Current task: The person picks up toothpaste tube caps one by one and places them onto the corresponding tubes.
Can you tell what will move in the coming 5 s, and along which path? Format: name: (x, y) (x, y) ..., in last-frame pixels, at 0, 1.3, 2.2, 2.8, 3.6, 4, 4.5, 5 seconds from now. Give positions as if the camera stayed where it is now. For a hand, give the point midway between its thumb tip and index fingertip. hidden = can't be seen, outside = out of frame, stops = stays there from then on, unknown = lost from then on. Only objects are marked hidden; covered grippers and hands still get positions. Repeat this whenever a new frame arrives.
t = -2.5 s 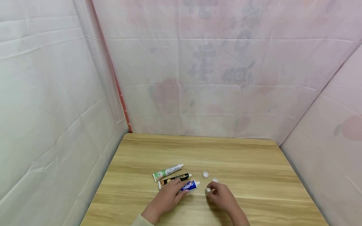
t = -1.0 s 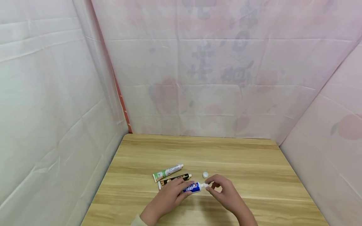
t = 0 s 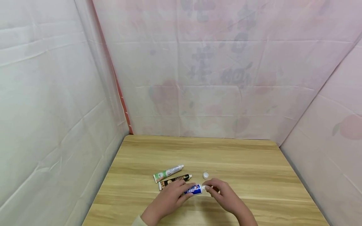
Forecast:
right hand: (207, 190) (210, 189) (213, 184) (212, 189) stops

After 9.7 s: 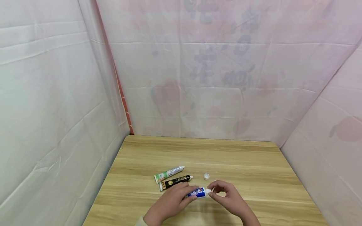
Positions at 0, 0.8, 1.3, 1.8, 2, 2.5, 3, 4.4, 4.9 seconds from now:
blue and green toothpaste tube: (190, 194) (191, 195) (191, 195) (190, 196) (190, 196) (190, 196) (189, 197) (185, 199) (182, 201)
small white toothpaste cap: (209, 191) (208, 192) (208, 192) (208, 193) (208, 193) (208, 193) (207, 193) (201, 198) (198, 200)
left hand: (202, 195) (203, 196) (202, 197) (202, 198) (202, 198) (202, 198) (202, 199) (194, 202) (192, 204)

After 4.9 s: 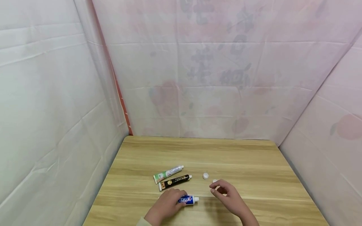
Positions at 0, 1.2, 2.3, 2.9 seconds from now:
left hand: (191, 203) (189, 198) (178, 186) (179, 186)

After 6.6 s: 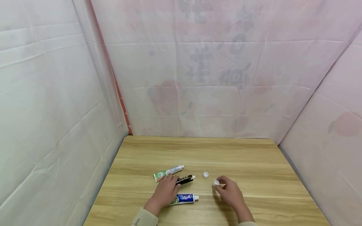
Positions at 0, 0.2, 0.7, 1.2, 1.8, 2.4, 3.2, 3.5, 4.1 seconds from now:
black toothpaste tube: (180, 181) (180, 181) (182, 180) (184, 181) (186, 182) (189, 183) (191, 185) stops
wide white toothpaste cap: (217, 183) (217, 183) (215, 182) (213, 180) (211, 180) (210, 180) (209, 182) stops
left hand: (183, 184) (184, 183) (186, 184) (188, 184) (191, 184) (194, 186) (197, 187) stops
right hand: (219, 186) (219, 186) (218, 185) (216, 183) (213, 182) (211, 182) stops

